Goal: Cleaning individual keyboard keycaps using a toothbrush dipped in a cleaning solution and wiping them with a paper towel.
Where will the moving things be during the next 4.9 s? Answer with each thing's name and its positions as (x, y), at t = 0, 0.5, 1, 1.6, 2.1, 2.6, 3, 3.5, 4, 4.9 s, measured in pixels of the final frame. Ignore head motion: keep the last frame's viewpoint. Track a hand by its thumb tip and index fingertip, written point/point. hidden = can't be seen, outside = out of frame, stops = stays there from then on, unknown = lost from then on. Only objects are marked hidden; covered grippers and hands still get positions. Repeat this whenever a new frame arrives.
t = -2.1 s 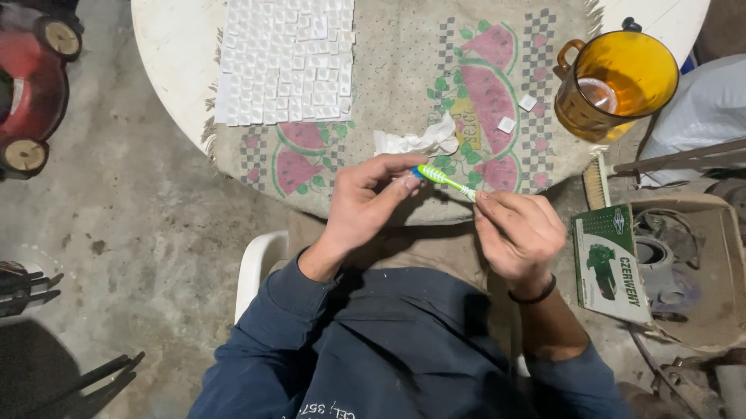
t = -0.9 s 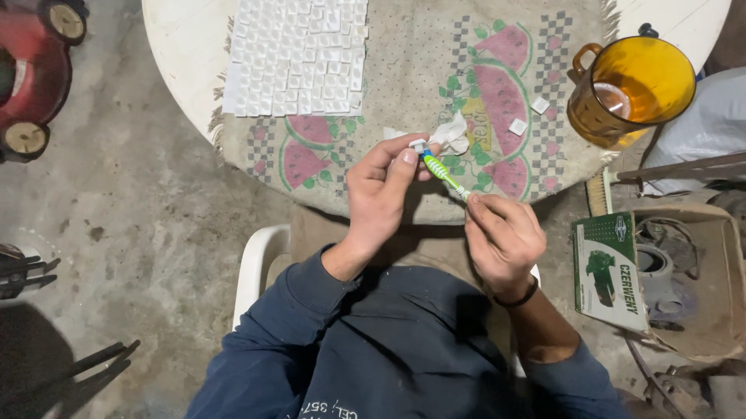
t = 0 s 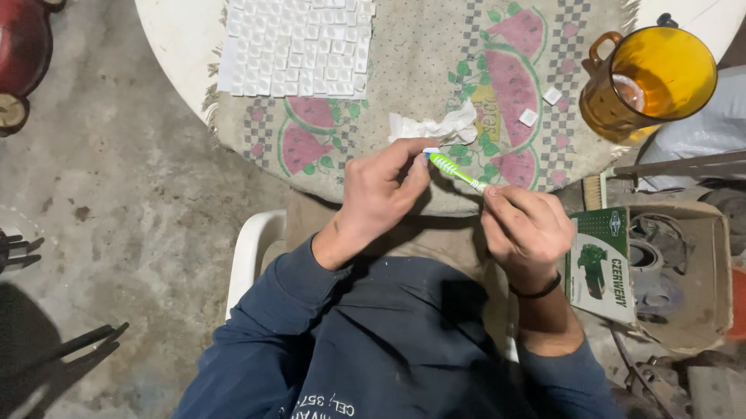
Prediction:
green and white toothbrush: (483, 187) (481, 191) (475, 193) (466, 196) (466, 197) (462, 198) (536, 138) (538, 122) stops
crumpled white paper towel: (436, 127) (436, 127) (436, 127) (436, 127) (436, 127) (436, 127) (436, 127) (431, 132) (452, 136) (429, 186)
white keycap: (430, 151) (432, 156) (421, 174) hidden hidden hidden (410, 177) hidden hidden hidden
left hand: (424, 155)/(431, 140) (432, 171)/(435, 152) (421, 184)/(423, 169) (414, 188)/(411, 178) (407, 190)/(399, 176) (403, 191)/(389, 182) (409, 187)/(397, 178) (423, 154)/(427, 138) (445, 140)/(445, 121) (426, 186)/(436, 169)
right hand: (489, 200)/(492, 193) (488, 203)/(492, 191) (486, 211)/(483, 194) (483, 212)/(475, 200) (480, 210)/(473, 203) (484, 210)/(473, 201) (546, 169)/(545, 153) (451, 146)/(450, 118) (463, 150)/(466, 132) (442, 186)/(462, 168)

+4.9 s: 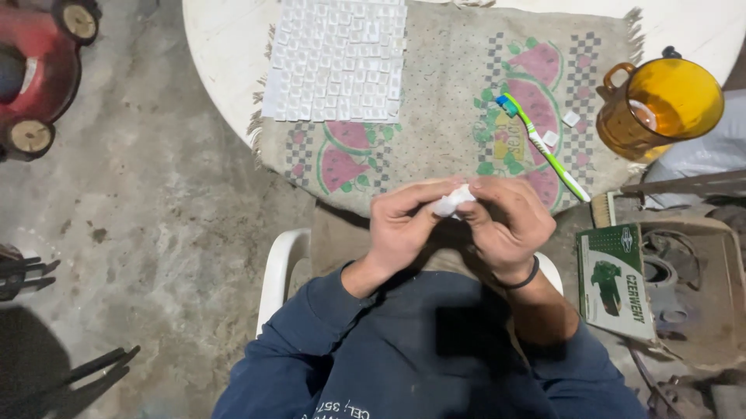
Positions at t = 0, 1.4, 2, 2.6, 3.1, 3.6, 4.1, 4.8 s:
crumpled white paper towel: (451, 200) (451, 170) (454, 188) (446, 187) (457, 193) (457, 198) (465, 204) (351, 162)
white keycap: hidden hidden hidden hidden hidden hidden (447, 171) (393, 182)
left hand: (445, 201)/(455, 185) (440, 179)/(441, 156) (435, 177)/(447, 172) (420, 176)/(433, 167) (439, 197)/(445, 184) (435, 208)/(450, 198) (444, 213)/(455, 202) (329, 167)/(326, 155)
right hand: (462, 200)/(480, 184) (466, 181)/(467, 170) (467, 181)/(470, 165) (457, 202)/(465, 191) (464, 192)/(471, 180) (465, 195)/(466, 183) (475, 191)/(472, 181) (397, 190)/(391, 171)

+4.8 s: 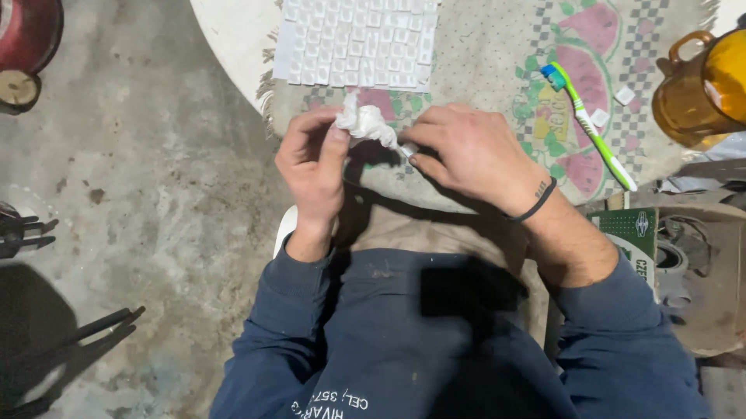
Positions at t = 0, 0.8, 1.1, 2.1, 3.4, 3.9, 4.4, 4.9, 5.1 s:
crumpled white paper towel: (368, 123) (410, 150) (418, 154) (437, 180) (451, 160) (431, 141) (374, 229) (390, 241) (387, 241)
white keycap: (408, 149) hidden hidden (526, 178) (466, 170) (464, 165) hidden hidden hidden
left hand: (339, 129)/(335, 116) (394, 154)/(398, 141) (395, 157)/(398, 145) (405, 179)/(405, 167) (432, 173)/(422, 161) (407, 155)/(399, 144) (368, 222)/(366, 215) (371, 238)/(375, 231) (364, 236)/(369, 228)
right hand: (413, 157)/(407, 136) (411, 166)/(415, 148) (420, 153)/(428, 134) (537, 186)/(527, 167) (481, 173)/(457, 168) (486, 156)/(472, 145) (386, 63)/(389, 58) (285, 22)/(287, 12) (292, 19)/(288, 9)

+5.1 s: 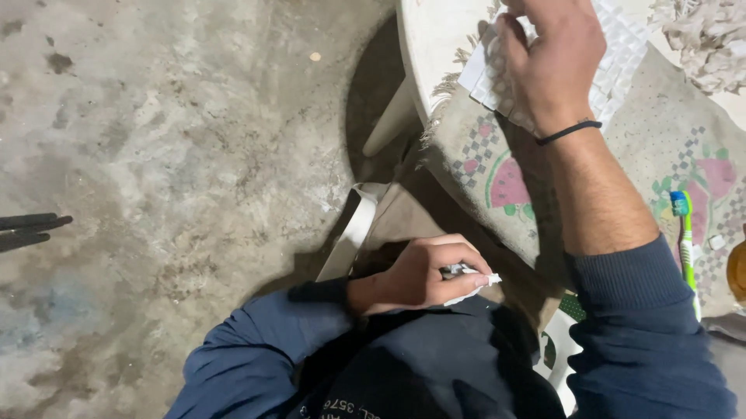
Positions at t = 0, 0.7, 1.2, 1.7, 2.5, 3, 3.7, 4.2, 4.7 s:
green and white toothbrush: (687, 254) (687, 254) (687, 254) (687, 254) (687, 254) (679, 253) outside outside outside
crumpled white paper towel: (466, 280) (457, 274) (473, 249) (621, 200) (628, 211) stops
white keycap: (716, 242) (716, 242) hidden hidden (613, 254) (608, 221) (660, 151) outside outside
left hand: (481, 281)/(485, 274) (473, 271)/(475, 265) (494, 243)/(496, 232) (654, 196)/(676, 178) (687, 283)/(739, 267) (650, 230)/(665, 221) (706, 143)/(704, 145) outside outside
right hand: (509, 32)/(514, 22) (482, 41)/(492, 34) outside outside (653, 270)/(649, 249) (704, 277)/(738, 262) outside outside outside

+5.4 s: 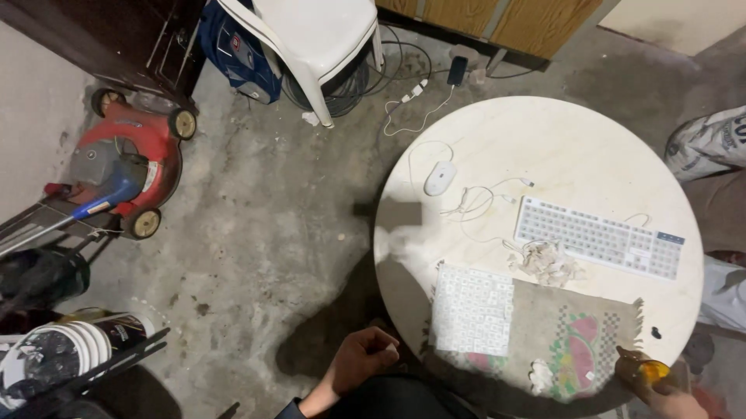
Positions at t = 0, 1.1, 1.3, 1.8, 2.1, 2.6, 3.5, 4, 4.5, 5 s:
green and white toothbrush: hidden (647, 390) (620, 386) outside outside outside outside outside stops
white keycap: (390, 347) outside outside (526, 416) (536, 402) outside outside outside outside outside
left hand: (393, 351)/(395, 345) outside outside outside/(529, 407) (537, 411)/(538, 395) outside outside outside outside outside
right hand: (633, 391)/(643, 384) (656, 405)/(650, 397) (627, 393)/(621, 389) outside outside outside outside outside stops

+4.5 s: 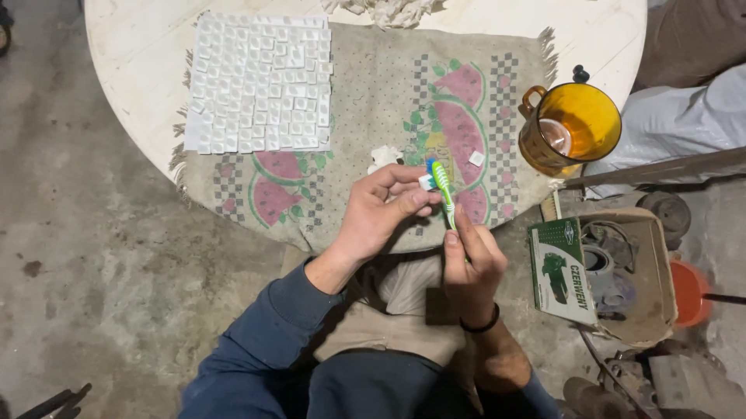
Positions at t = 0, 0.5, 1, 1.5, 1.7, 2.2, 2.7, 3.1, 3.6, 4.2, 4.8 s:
green and white toothbrush: (450, 214) (448, 218) (459, 230) (453, 231) (455, 235) (453, 230) (438, 227) (439, 232) (435, 222) (447, 223) (476, 241)
white keycap: (427, 182) (412, 174) (413, 181) (415, 189) (413, 190) (416, 192) (411, 181) (400, 179) (405, 187) (416, 198) (411, 189)
left hand: (420, 191)/(427, 172) (409, 180)/(424, 163) (406, 181)/(421, 172) (413, 196)/(422, 187) (414, 201)/(419, 189) (413, 200)/(425, 181) (406, 187)/(425, 161) (391, 182)/(412, 163) (400, 188)/(415, 168) (410, 201)/(407, 165) (405, 191)/(400, 180)
right hand: (454, 235)/(457, 209) (452, 237)/(455, 212) (462, 245)/(464, 223) (458, 245)/(461, 225) (461, 246)/(462, 225) (458, 246)/(459, 224) (444, 247)/(445, 224) (448, 250)/(450, 228) (444, 240)/(445, 215) (455, 246)/(456, 221) (482, 253)/(480, 232)

